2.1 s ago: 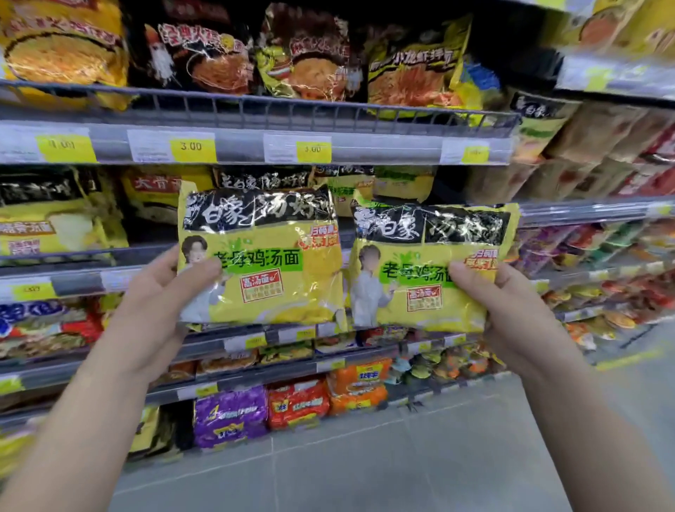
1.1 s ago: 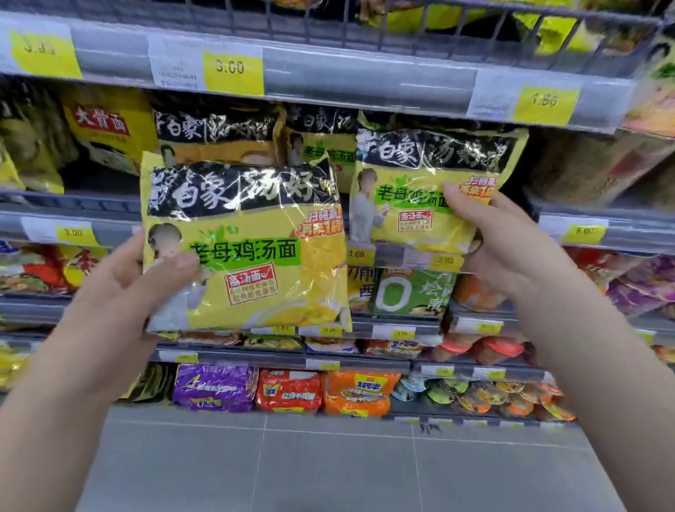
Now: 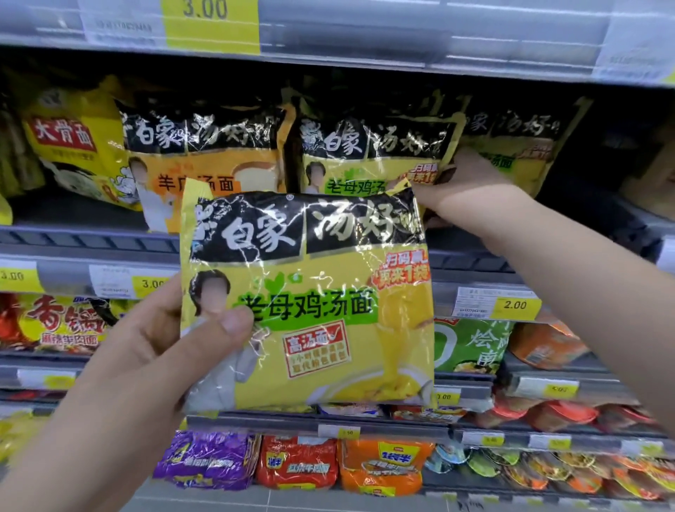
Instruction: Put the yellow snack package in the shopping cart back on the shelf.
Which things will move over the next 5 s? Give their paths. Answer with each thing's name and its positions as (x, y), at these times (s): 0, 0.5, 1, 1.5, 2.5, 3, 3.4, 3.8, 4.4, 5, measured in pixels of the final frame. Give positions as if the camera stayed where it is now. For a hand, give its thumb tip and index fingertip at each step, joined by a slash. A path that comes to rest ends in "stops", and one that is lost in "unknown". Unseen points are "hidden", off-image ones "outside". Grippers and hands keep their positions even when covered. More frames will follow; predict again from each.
yellow and black noodle packet: (378, 164) (349, 150) hidden hidden hidden hidden hidden hidden hidden hidden
yellow and black noodle packet: (309, 299) (467, 185) (403, 157) (378, 181) hidden hidden hidden hidden hidden hidden
left hand: (243, 367)/(228, 327) (429, 207)/(431, 194) (378, 173)/(342, 160) (347, 197)/(300, 142) unknown
right hand: (376, 179)/(415, 176) (574, 175)/(531, 198) (456, 175)/(462, 159) (422, 194)/(444, 191) unknown

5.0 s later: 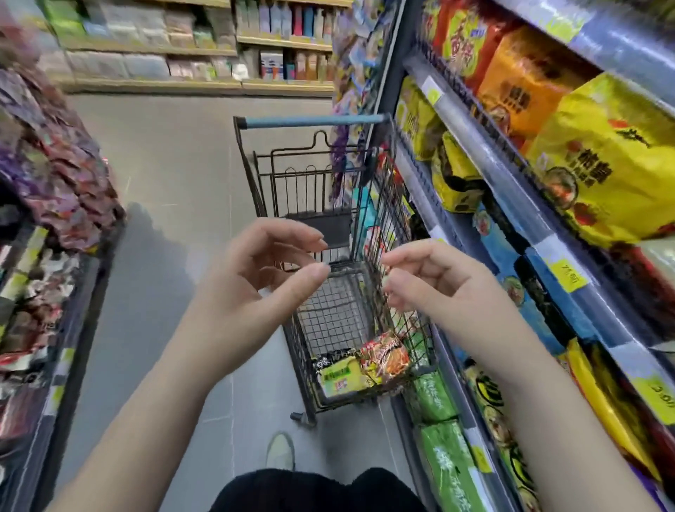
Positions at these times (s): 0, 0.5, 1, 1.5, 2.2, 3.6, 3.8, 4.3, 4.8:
yellow and black noodle packet: (341, 374) (341, 374) (341, 374) (335, 382) (333, 382) (381, 332) (391, 330) (403, 331) (409, 326)
yellow and black noodle packet: hidden hidden hidden hidden hidden (343, 353) (343, 353) (337, 371) (334, 377)
left hand: (322, 270)/(315, 245) (328, 262)/(320, 249) (322, 296)/(314, 286) (319, 297)/(311, 287) (315, 306)/(308, 298) (338, 339)/(331, 325) (347, 352)/(331, 336) (345, 379)/(316, 363) (341, 386)/(301, 379)
right hand: (396, 281)/(384, 266) (363, 267)/(359, 264) (346, 347)/(358, 344) (336, 365)/(357, 356) (336, 371)/(352, 367) (387, 319)/(389, 317) (403, 320)/(401, 316) (419, 320)/(414, 317) (424, 313)/(419, 314)

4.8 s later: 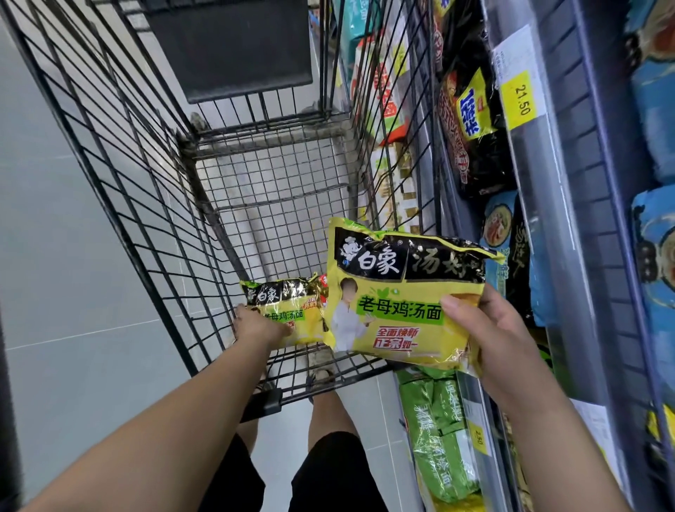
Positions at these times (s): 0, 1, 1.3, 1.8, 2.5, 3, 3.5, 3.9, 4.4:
yellow and black noodle packet: (406, 297) (439, 385) hidden hidden hidden hidden hidden hidden hidden
yellow and black noodle packet: (287, 311) (291, 307) (266, 282) hidden hidden hidden hidden hidden hidden
left hand: (295, 327)/(239, 312) (281, 317)/(265, 318) (262, 282)/(235, 276) unknown
right hand: (446, 312)/(433, 280) (443, 325)/(432, 288) (488, 347)/(441, 273) unknown

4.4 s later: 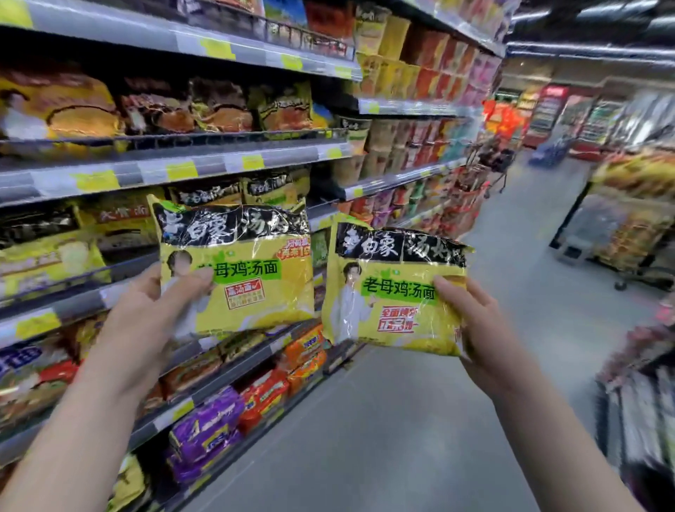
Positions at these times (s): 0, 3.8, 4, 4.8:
yellow and black noodle packet: (399, 287) (309, 180) (309, 180) hidden
yellow and black noodle packet: (238, 268) hidden (324, 195) (316, 181)
right hand: (436, 286)/(422, 275) (326, 185)/(323, 186) (342, 185)/(331, 188) (329, 185)/(326, 179)

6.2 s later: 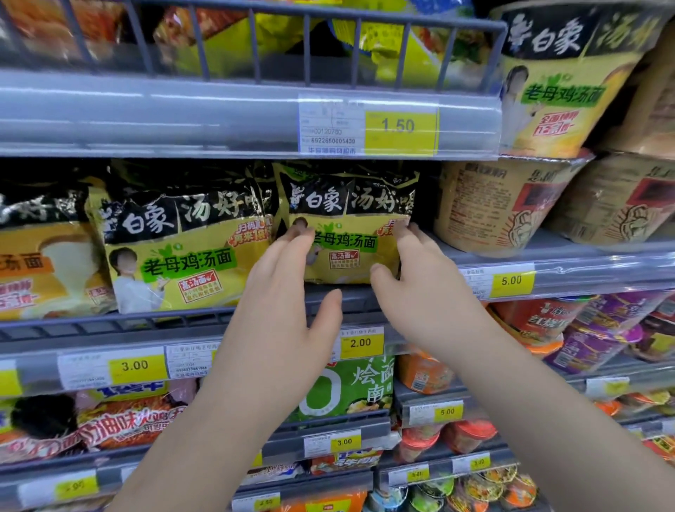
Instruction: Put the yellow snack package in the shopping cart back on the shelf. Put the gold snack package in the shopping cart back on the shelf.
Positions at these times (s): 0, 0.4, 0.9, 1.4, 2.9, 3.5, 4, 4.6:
yellow and black noodle packet: (346, 225) (350, 225) (330, 171) hidden hidden hidden hidden hidden
left hand: (339, 285)/(320, 222) (338, 277)/(320, 208) (203, 283)/(207, 177) unknown
right hand: (379, 260)/(391, 216) (396, 267)/(387, 258) (259, 262)/(250, 217) unknown

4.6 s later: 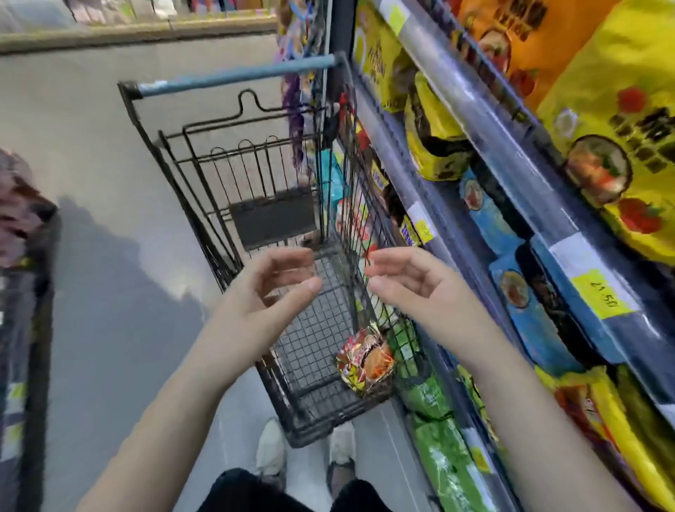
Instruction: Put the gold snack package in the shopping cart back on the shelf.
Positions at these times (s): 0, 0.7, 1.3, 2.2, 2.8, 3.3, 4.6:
gold and red noodle packet: (365, 360) (365, 360) (359, 361) (357, 355) (398, 339) (427, 347) (409, 261)
gold and red noodle packet: hidden hidden hidden hidden (349, 354) (363, 356) (309, 250)
left hand: (321, 279)/(311, 256) (324, 331)/(316, 316) (314, 329)/(306, 316) (310, 334)/(305, 322) (340, 352)/(332, 348) (358, 366)/(347, 376) (304, 258)/(294, 254)
right hand: (372, 283)/(372, 258) (349, 337)/(359, 322) (368, 360)/(376, 332) (356, 355)/(366, 339) (400, 338)/(411, 321) (431, 352)/(438, 333) (423, 262)/(430, 249)

